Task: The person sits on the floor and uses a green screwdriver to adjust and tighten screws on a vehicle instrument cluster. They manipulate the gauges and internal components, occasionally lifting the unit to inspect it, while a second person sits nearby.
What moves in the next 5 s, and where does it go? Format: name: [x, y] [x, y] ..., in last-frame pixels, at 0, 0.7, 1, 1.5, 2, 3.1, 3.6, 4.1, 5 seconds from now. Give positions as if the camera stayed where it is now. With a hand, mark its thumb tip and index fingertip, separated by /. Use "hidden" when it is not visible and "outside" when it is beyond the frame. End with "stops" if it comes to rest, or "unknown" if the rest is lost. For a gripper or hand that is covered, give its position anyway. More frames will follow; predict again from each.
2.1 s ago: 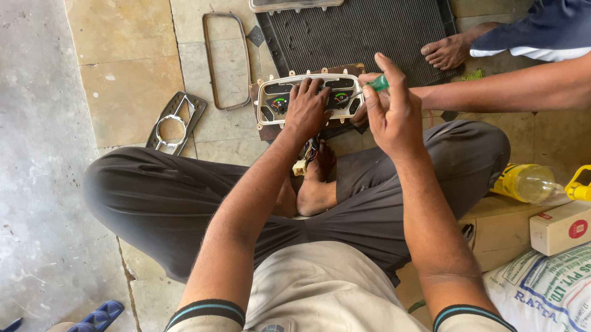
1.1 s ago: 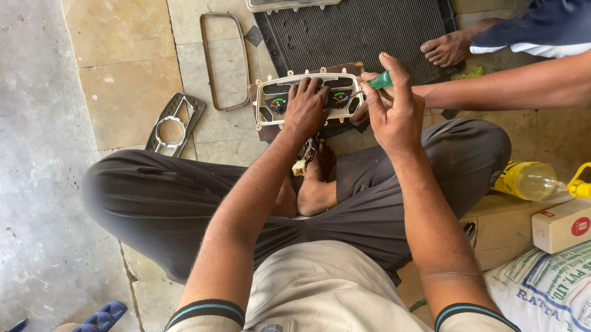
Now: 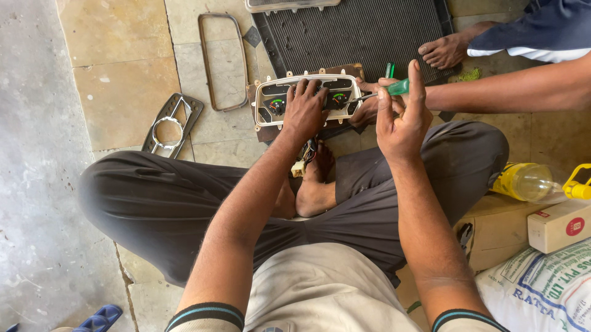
green-handled screwdriver: [380, 92] [387, 91] [376, 90] [382, 89] [379, 88] [384, 87] [410, 80] [410, 82] [413, 88]
left hand: [327, 114]/[326, 88] [326, 115]/[326, 89] [326, 114]/[325, 89] [325, 115]/[325, 89] [326, 115]/[324, 89] [325, 115]/[324, 89] [324, 115]/[323, 88] [325, 115]/[325, 90] [206, 117]/[203, 120]
right hand: [384, 91]/[415, 63] [389, 87]/[422, 59] [380, 92]/[397, 61] [385, 89]/[400, 66] [379, 90]/[377, 80] [379, 87]/[386, 83] [408, 79]/[416, 67] [405, 81]/[415, 69] [412, 80]/[424, 73]

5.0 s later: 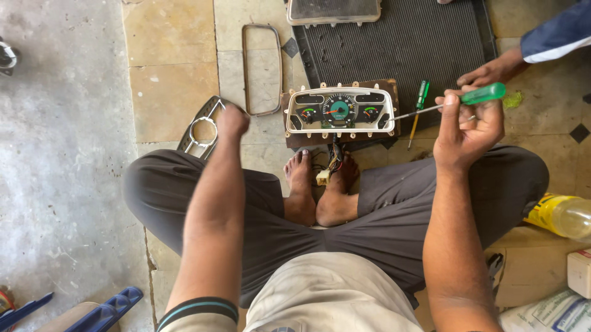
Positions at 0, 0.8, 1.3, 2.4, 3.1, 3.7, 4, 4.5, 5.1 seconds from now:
green-handled screwdriver: [452, 102] [451, 99] [446, 97] [437, 96] [338, 90] [321, 97] [321, 97] [321, 98] [314, 98]
left hand: [243, 114]/[240, 116] [264, 129]/[260, 128] [303, 107]/[300, 85] [305, 121]/[304, 98] [297, 119]/[293, 115] [309, 122]/[305, 109] [310, 121]/[306, 108] [310, 121]/[307, 109] [302, 117]/[303, 106]
right hand: [452, 94]/[465, 88] [452, 92]/[461, 89] [444, 94]/[455, 87] [434, 93]/[447, 84] [338, 89]/[344, 76] [313, 99]/[315, 84] [313, 99]/[315, 83] [313, 100]/[315, 84] [304, 101]/[314, 90]

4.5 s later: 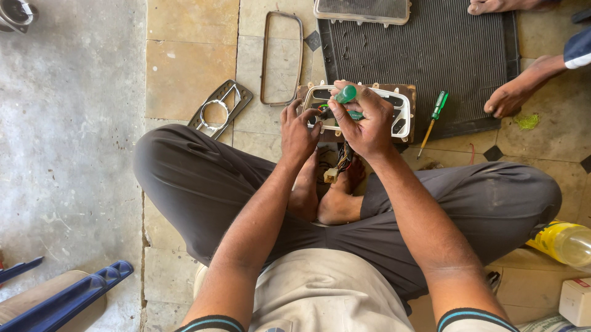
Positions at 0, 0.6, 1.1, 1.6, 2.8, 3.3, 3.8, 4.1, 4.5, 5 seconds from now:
green-handled screwdriver: [341, 99] [337, 99] [330, 104] [334, 105] [368, 101] hidden [449, 63] [427, 98] [416, 101] [416, 101]
left hand: [320, 124]/[319, 111] [314, 119]/[315, 108] [307, 113]/[305, 107] [313, 120]/[313, 114] [319, 123]/[315, 105] [318, 122]/[318, 102] [317, 122]/[314, 99] [318, 122]/[317, 101] [318, 120]/[317, 98] [314, 120]/[309, 100]
right hand: [332, 100]/[337, 85] [323, 100]/[334, 91] [318, 105]/[331, 92] [330, 102]/[331, 83] [356, 91]/[364, 76] [379, 80]/[390, 64] [442, 71]/[445, 65] [428, 104]/[432, 93] [413, 84]/[412, 93] [414, 88]/[409, 106]

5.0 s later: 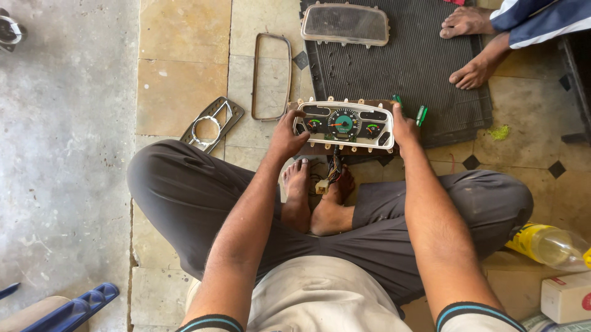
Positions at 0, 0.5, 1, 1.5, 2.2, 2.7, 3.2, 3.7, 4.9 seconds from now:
white vehicle instrument cluster: [344, 124] [344, 115] [318, 166] [350, 150] [373, 130] [382, 157] outside hidden hidden
left hand: [306, 134]/[301, 114] [286, 100]/[289, 94] [306, 100]/[324, 92] [297, 100]/[315, 91] [309, 120]/[305, 122] [308, 116]/[292, 100] [331, 168]/[326, 80] [304, 193]/[329, 127] [269, 201]/[333, 132]
right hand: [397, 104]/[393, 121] [408, 94]/[391, 95] [327, 206]/[355, 171] [390, 175]/[427, 136] [450, 140]/[416, 130] [474, 152]/[441, 132] outside/[512, 144] outside [389, 192]/[349, 58]

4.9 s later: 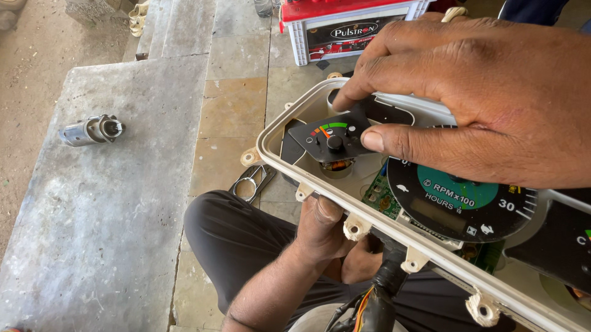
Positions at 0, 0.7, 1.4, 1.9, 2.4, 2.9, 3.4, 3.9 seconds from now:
white vehicle instrument cluster: [443, 194] [447, 196] [444, 186] [443, 188] [446, 189] [447, 188] stops
left hand: [322, 207]/[360, 170] [328, 208]/[362, 167] [328, 198]/[362, 161] [334, 201]/[359, 165] [340, 209]/[358, 159] [341, 207]/[361, 159] [348, 208]/[360, 160] [354, 220]/[359, 170]
right hand: [379, 144]/[356, 104] [352, 147]/[354, 107] [344, 146]/[357, 118] [359, 148]/[371, 121] [353, 156]/[365, 121] [356, 156]/[368, 123] [404, 125]/[398, 81] [550, 107]/[560, 56]

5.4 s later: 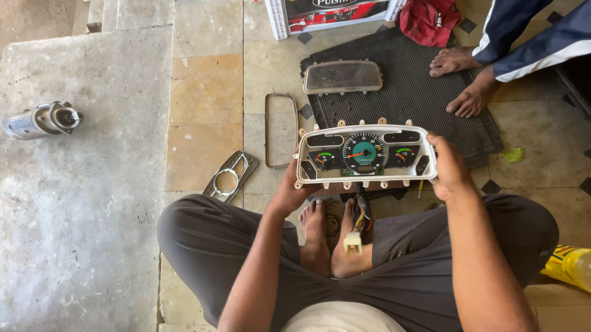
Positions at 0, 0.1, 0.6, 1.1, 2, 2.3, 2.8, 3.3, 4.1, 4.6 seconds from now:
white vehicle instrument cluster: [365, 154] [361, 159] [356, 166] [356, 170] stops
left hand: [325, 185]/[307, 144] [321, 185]/[306, 149] [319, 195]/[311, 166] [316, 194]/[312, 176] [274, 188]/[272, 187] [287, 186]/[281, 188] [279, 151]/[278, 154] [337, 164]/[341, 167] [326, 189]/[323, 167] [327, 188]/[324, 168]
right hand: [432, 137]/[416, 135] [423, 142]/[408, 139] [403, 150]/[393, 144] [402, 154]/[393, 150] [414, 135]/[414, 135] [410, 135]/[411, 134] [368, 149]/[367, 144] [343, 169]/[341, 162] [351, 171]/[351, 167] [343, 178]/[343, 174]

